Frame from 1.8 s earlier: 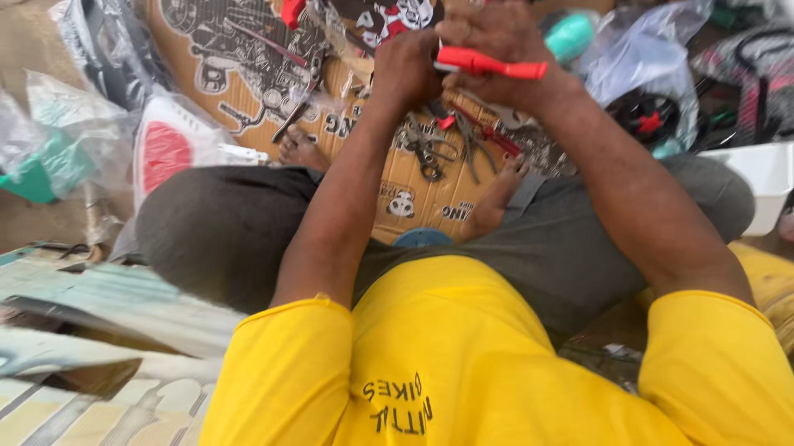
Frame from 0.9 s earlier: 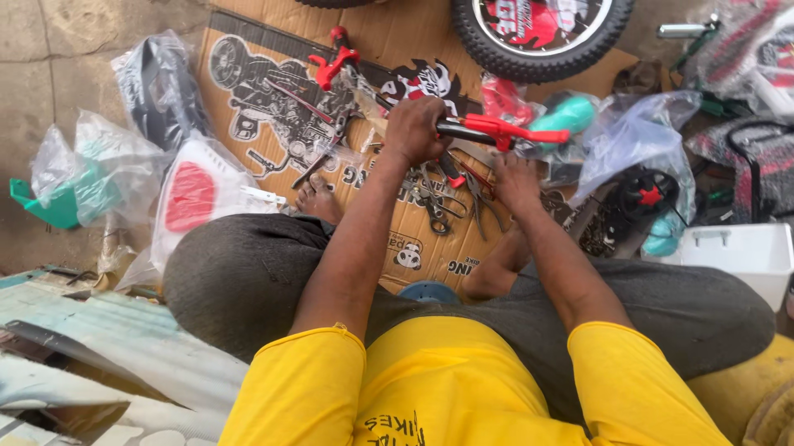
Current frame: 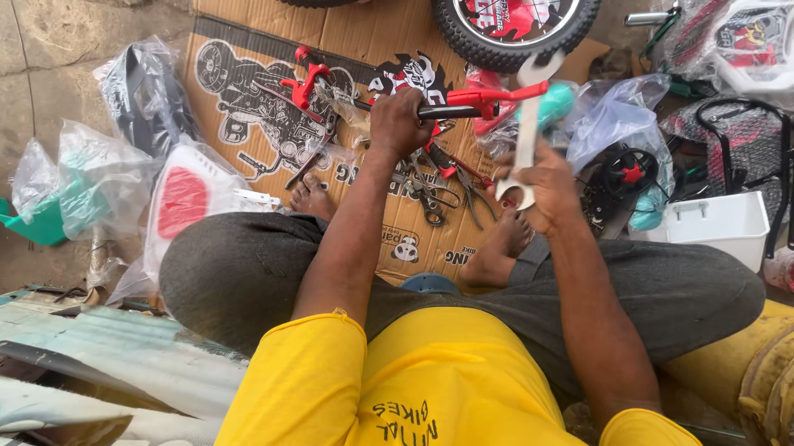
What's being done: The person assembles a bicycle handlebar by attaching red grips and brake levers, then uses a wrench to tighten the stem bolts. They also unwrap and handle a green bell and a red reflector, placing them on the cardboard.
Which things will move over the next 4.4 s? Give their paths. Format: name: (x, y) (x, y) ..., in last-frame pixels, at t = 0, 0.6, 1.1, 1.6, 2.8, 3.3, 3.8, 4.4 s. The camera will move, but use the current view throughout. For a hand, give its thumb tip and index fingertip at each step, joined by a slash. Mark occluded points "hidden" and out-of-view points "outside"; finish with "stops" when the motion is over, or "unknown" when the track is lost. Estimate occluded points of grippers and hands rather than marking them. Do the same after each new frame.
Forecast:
black bicycle handlebar: (372, 109) (372, 111) (367, 109) (362, 110) (363, 109) (366, 118) (368, 127) (357, 134)
large silver open-ended wrench: (527, 128) (620, 97) (543, 116) (460, 131) (553, 114) (485, 163) stops
black and red handlebar grip: (439, 159) (439, 159) (439, 159) (439, 159) (439, 159) (432, 162) (502, 133) (499, 143)
red brake lever: (486, 97) (484, 98) (473, 95) (441, 97) (429, 101) (425, 109) (417, 126) (405, 140)
left hand: (428, 117)/(420, 109) (417, 117)/(411, 110) (411, 116)/(407, 109) (411, 112)/(405, 110) (418, 122)/(414, 116) (426, 130)/(420, 122) (420, 130)/(413, 124) (419, 145)/(395, 141)
right hand: (517, 170)/(519, 131) (578, 142)/(620, 110) (514, 146)/(546, 109) (454, 168)/(467, 127) (518, 137)/(536, 110) (429, 171)/(438, 149) (506, 151)/(498, 127) (507, 163)/(486, 148)

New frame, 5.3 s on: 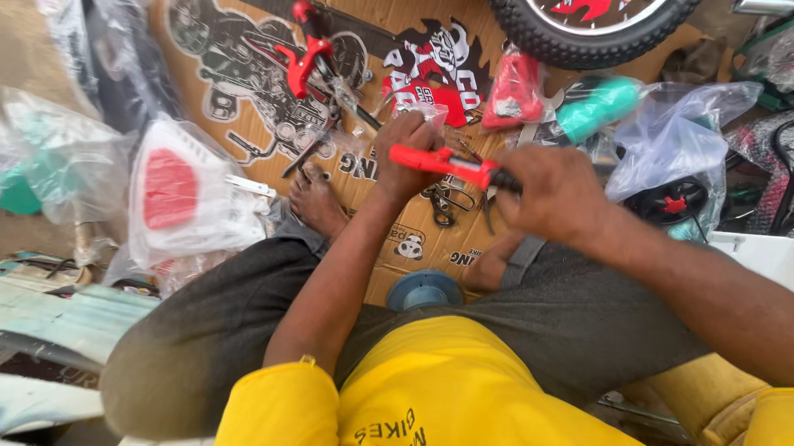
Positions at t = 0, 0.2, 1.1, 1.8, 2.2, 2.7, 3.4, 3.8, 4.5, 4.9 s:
black bicycle handlebar: (378, 128) (383, 116) (363, 122) (320, 42) (289, 64) (296, 16) outside (268, 14) (257, 21) (269, 24)
large silver open-ended wrench: (526, 136) (526, 136) (526, 136) (526, 136) (526, 136) (533, 125) outside outside outside outside
black and red handlebar grip: (511, 182) (533, 179) (489, 187) (627, 224) (607, 172) (657, 105) (658, 16) (612, 45) (561, 59) (559, 81)
red brake lever: (432, 161) (432, 139) (416, 170) (485, 161) (457, 136) (488, 77) (467, 15) (438, 33) (402, 30) (412, 37)
left hand: (445, 138)/(425, 146) (453, 131)/(426, 133) (425, 156)/(407, 151) (450, 57)/(420, 72) (423, 69)/(401, 81) (437, 20)/(420, 30) outside (410, 8)/(381, 17) (391, 19)/(371, 28) (399, 28)/(385, 38)
right hand: (505, 191)/(497, 158) (499, 178)/(496, 148) (485, 207)/(469, 168) (544, 178)/(541, 109) (617, 23)/(617, 36) (518, 117)/(537, 117) outside outside (752, 37)/(741, 37) outside

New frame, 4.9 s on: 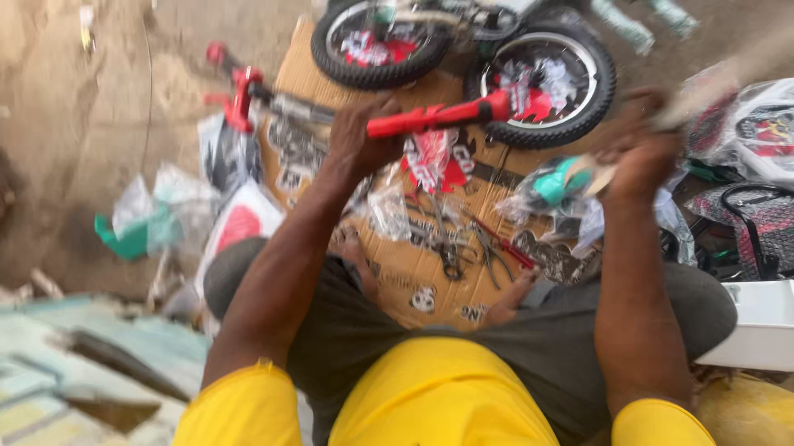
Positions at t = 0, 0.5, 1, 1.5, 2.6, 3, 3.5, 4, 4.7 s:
black bicycle handlebar: (329, 115) (338, 118) (340, 119) (339, 120) (507, 100) (576, 104) (563, 114) (549, 134) (542, 134)
large silver open-ended wrench: (676, 111) (549, 154) (519, 119) (498, 170) (457, 234) stops
black and red handlebar grip: (471, 111) (480, 104) (470, 113) (460, 104) (370, 137) (420, 119) (399, 123) (401, 146) (403, 151)
red brake lever: (407, 123) (417, 115) (418, 113) (402, 99) (394, 64) (453, 59) (429, 83) (425, 112) (426, 115)
left hand: (399, 119)/(391, 123) (411, 117)/(409, 115) (411, 120)/(404, 116) (406, 116)/(414, 98) (470, 113)/(460, 83) (389, 90)/(401, 94) (430, 96)/(415, 130) (433, 115)/(425, 149) (432, 115)/(427, 156)
right hand: (656, 118)/(629, 106) (535, 156)/(529, 145) (502, 165)/(500, 163) (480, 186)/(481, 193) (519, 124)/(501, 124) (553, 135)/(574, 119) (549, 133)/(575, 123) (549, 132)/(562, 132) (555, 134)/(559, 132)

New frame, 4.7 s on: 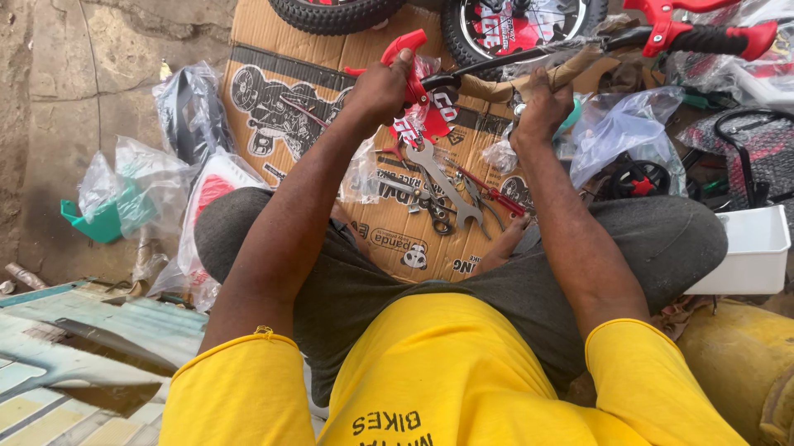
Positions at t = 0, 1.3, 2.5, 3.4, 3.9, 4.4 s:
black bicycle handlebar: (527, 64) (531, 57) (512, 65) (474, 74) (442, 84) (440, 120)
black and red handlebar grip: (378, 97) (368, 119) (348, 77) (302, 124) (288, 119) (292, 88)
red brake lever: (401, 52) (389, 73) (381, 31) (311, 65) (312, 67) (333, 50)
left hand: (406, 51)/(405, 100) (410, 139)/(393, 135) (386, 99)/(370, 81) (439, 74)/(435, 74) (427, 95)/(427, 92) (422, 113)/(420, 121)
right hand: (541, 64)/(546, 61) (550, 50)/(551, 47) (510, 67)/(507, 67) (465, 81)/(465, 81) (449, 105)/(446, 80) (452, 133)/(456, 126)

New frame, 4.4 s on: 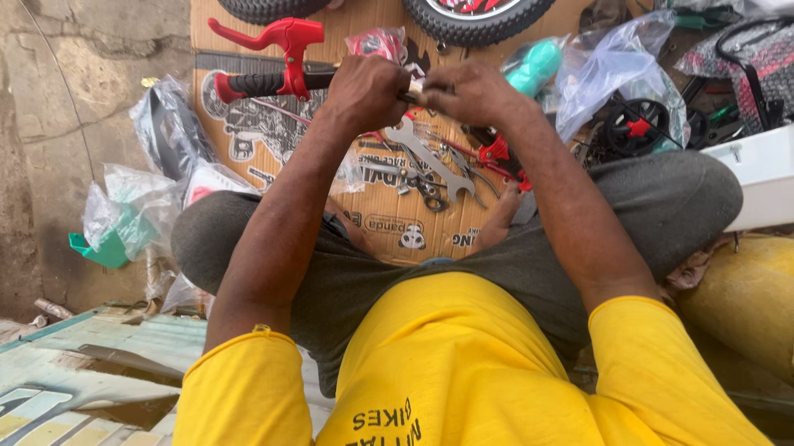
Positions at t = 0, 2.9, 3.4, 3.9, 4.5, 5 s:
black bicycle handlebar: (412, 92) hidden (417, 72) (366, 23) (368, 57) (359, 76)
black and red handlebar grip: (252, 85) hidden hidden (282, 179) (291, 212) (286, 232)
red brake lever: (285, 37) hidden (313, 150) (283, 139) (290, 184) (277, 202)

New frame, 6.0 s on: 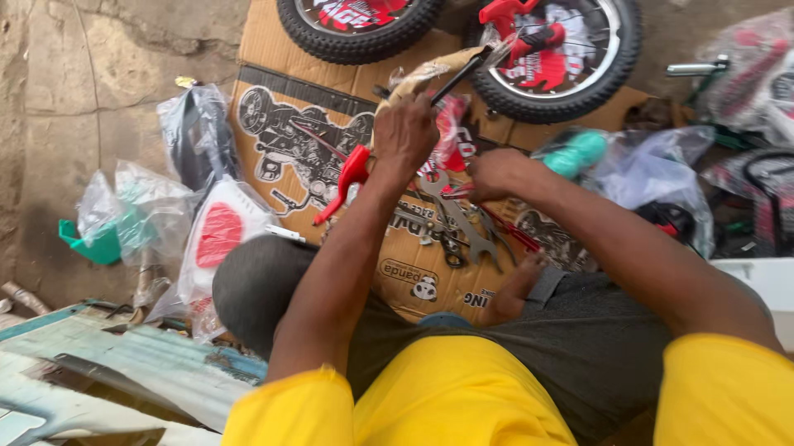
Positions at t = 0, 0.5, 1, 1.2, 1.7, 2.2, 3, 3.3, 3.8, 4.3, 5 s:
black bicycle handlebar: (434, 84) (451, 120) (438, 123) stops
black and red handlebar grip: (352, 198) (372, 216) (399, 238) hidden hidden hidden hidden hidden hidden hidden hidden
red brake lever: (349, 176) (370, 199) (397, 228) hidden hidden hidden hidden hidden hidden hidden hidden
red printed handlebar pad: (462, 192) (555, 168) (492, 153) (503, 166) (497, 141) (496, 135) (499, 128) (513, 128) (521, 116) (505, 127) (494, 136)
left hand: (432, 108)/(424, 110) (438, 144)/(443, 133) (509, 152)/(493, 127) (511, 156)/(504, 140) (500, 146)/(493, 118) (496, 152)/(477, 131) (499, 148)/(476, 153) (501, 147)/(487, 134) (494, 162)/(496, 122) (470, 135)/(474, 110) (466, 132)/(473, 117)
right hand: (474, 199)/(484, 183) (567, 198)/(585, 191) (505, 190)/(495, 175) (522, 179)/(517, 170) (501, 154)/(502, 158) (508, 145)/(502, 149) (492, 174)/(500, 175) (519, 164)/(522, 162) (501, 147)/(502, 149) (491, 164)/(495, 166) (486, 173)/(490, 182)

